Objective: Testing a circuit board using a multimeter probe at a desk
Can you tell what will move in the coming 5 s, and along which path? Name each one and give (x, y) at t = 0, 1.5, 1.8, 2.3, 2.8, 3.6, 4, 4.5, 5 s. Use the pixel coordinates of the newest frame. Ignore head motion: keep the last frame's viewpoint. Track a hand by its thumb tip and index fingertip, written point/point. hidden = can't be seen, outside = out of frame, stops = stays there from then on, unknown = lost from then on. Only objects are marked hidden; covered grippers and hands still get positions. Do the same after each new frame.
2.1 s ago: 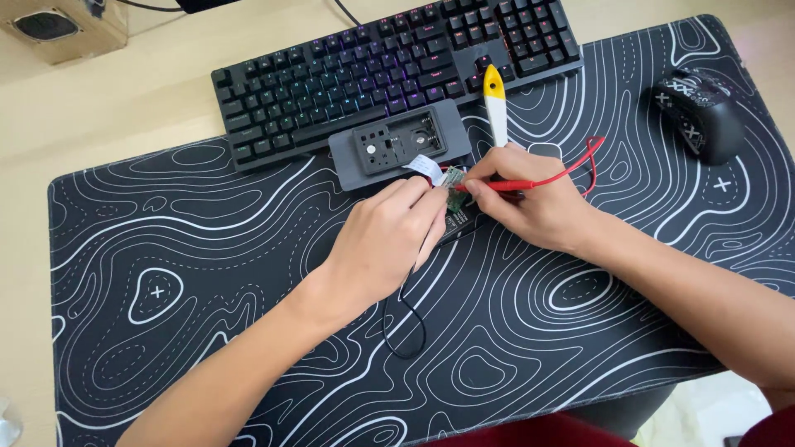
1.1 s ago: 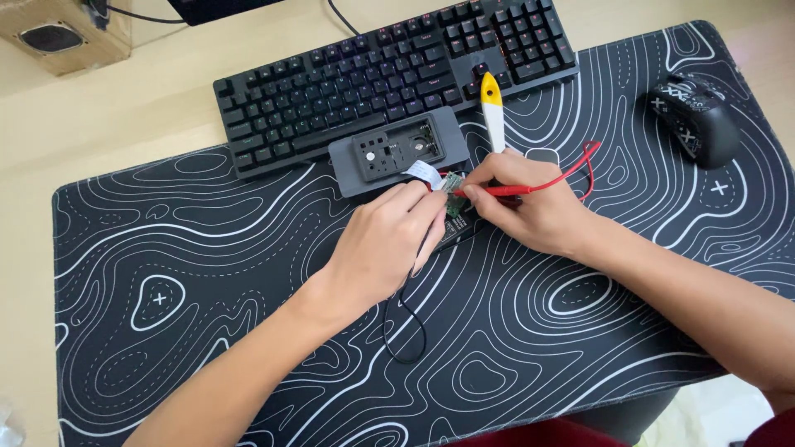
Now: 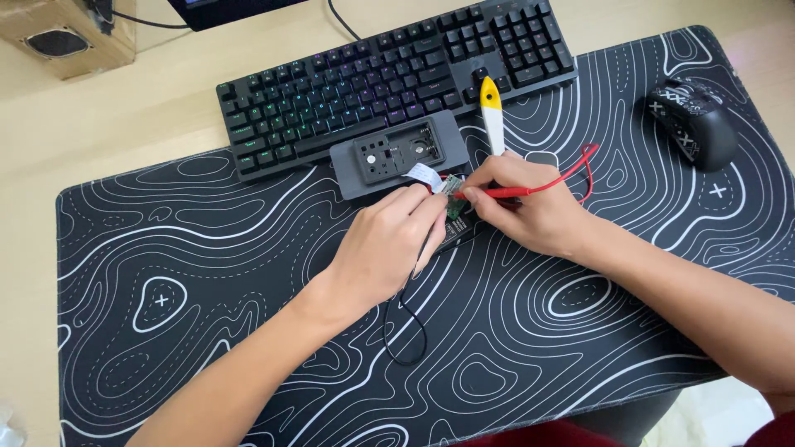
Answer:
black multimeter probe: (421, 251) (422, 235) (423, 236) (421, 231) (421, 231) (421, 244) stops

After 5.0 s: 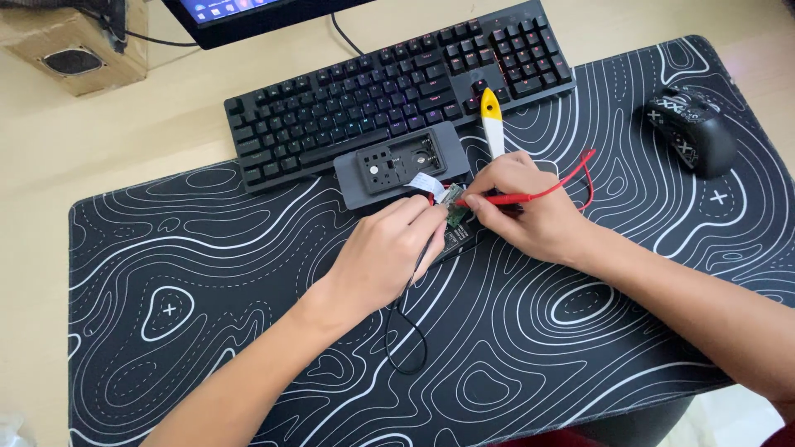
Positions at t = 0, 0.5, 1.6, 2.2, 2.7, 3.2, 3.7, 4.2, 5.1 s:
black multimeter probe: (424, 251) (421, 243) (416, 237) (419, 240) (421, 238) stops

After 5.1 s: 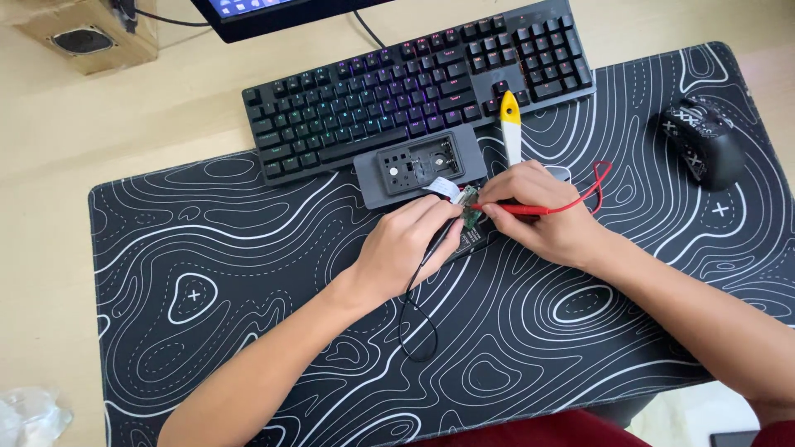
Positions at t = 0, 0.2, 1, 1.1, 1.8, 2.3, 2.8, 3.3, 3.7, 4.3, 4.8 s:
red multimeter probe: (513, 210) (512, 209) (743, 108) (744, 103) (724, 111) (723, 117) (561, 227) (535, 221) (529, 222) stops
right hand: (481, 207)/(479, 204) (482, 207)/(478, 203) (710, 105)/(692, 113) (693, 119)/(701, 85) (680, 123)/(679, 91) (681, 105)/(672, 107) (543, 251)/(524, 233) (510, 226)/(498, 217) (499, 224)/(487, 216) stops

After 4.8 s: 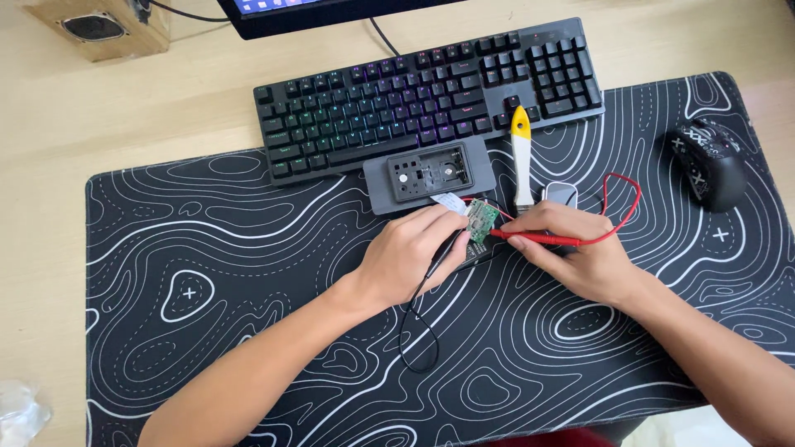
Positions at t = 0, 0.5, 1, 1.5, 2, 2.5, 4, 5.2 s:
red multimeter probe: (537, 237) (536, 237) (539, 238) (539, 239) (539, 241) (538, 240) (538, 239) (710, 135)
right hand: (509, 239)/(499, 229) (508, 239)/(499, 227) (509, 238)/(501, 230) (511, 237)/(502, 230) (511, 240)/(501, 233) (508, 241)/(502, 234) (508, 240)/(501, 231) (685, 161)/(689, 149)

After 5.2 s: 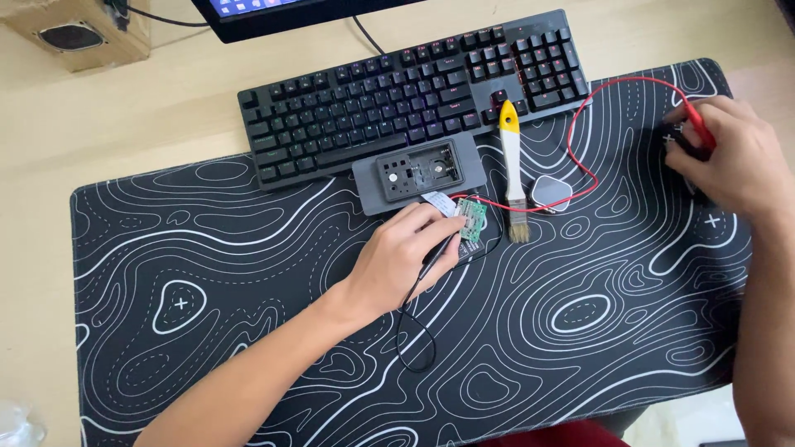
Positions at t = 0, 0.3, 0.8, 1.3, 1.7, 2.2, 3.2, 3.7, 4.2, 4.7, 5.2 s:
red multimeter probe: (698, 124) (697, 128) (694, 129) (691, 129) (691, 130) (688, 127) (687, 129) (687, 129) (686, 129) (691, 126) (588, 191)
right hand: (674, 151)/(678, 138) (671, 151)/(696, 152) (670, 153)/(701, 155) (668, 154)/(690, 153) (668, 152)/(693, 153) (664, 147)/(696, 154) (663, 152)/(693, 157) (661, 153)/(685, 153) (662, 153)/(696, 158) (658, 135)/(691, 153) (578, 187)/(566, 194)

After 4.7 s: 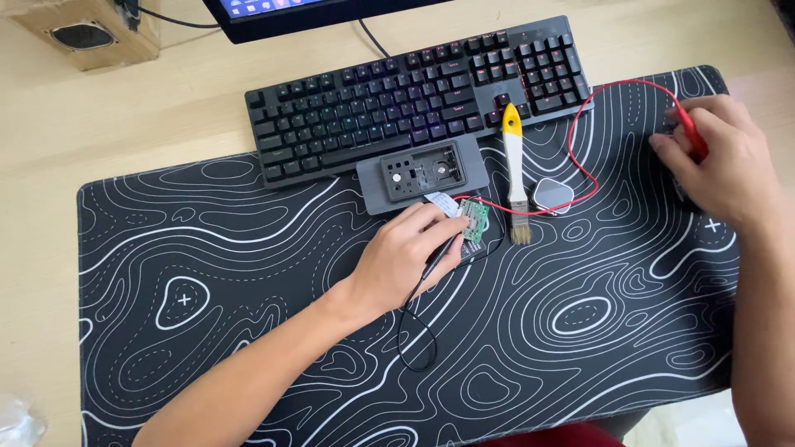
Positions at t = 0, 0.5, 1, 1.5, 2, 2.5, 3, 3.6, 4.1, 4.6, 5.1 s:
red multimeter probe: (692, 132) (589, 193) (539, 219) (528, 228) (525, 221) (516, 234) (507, 242) stops
black multimeter probe: (437, 257) (437, 257) (436, 261) (440, 261) (439, 261) (430, 261) (424, 264) stops
small green circuit board: (473, 220) (474, 221) (475, 223) (474, 222) (474, 224) (469, 229) (461, 230) stops
left hand: (461, 237)/(466, 223) (459, 237)/(466, 224) (462, 236)/(470, 227) (459, 236)/(468, 228) (461, 237)/(470, 230) (457, 239)/(462, 230) (447, 242)/(454, 231) stops
right hand: (659, 140)/(691, 158) (580, 189)/(568, 197) (515, 232)/(514, 217) (499, 231)/(498, 220) (495, 223)/(493, 210) (488, 236)/(479, 221) (485, 239)/(478, 230) stops

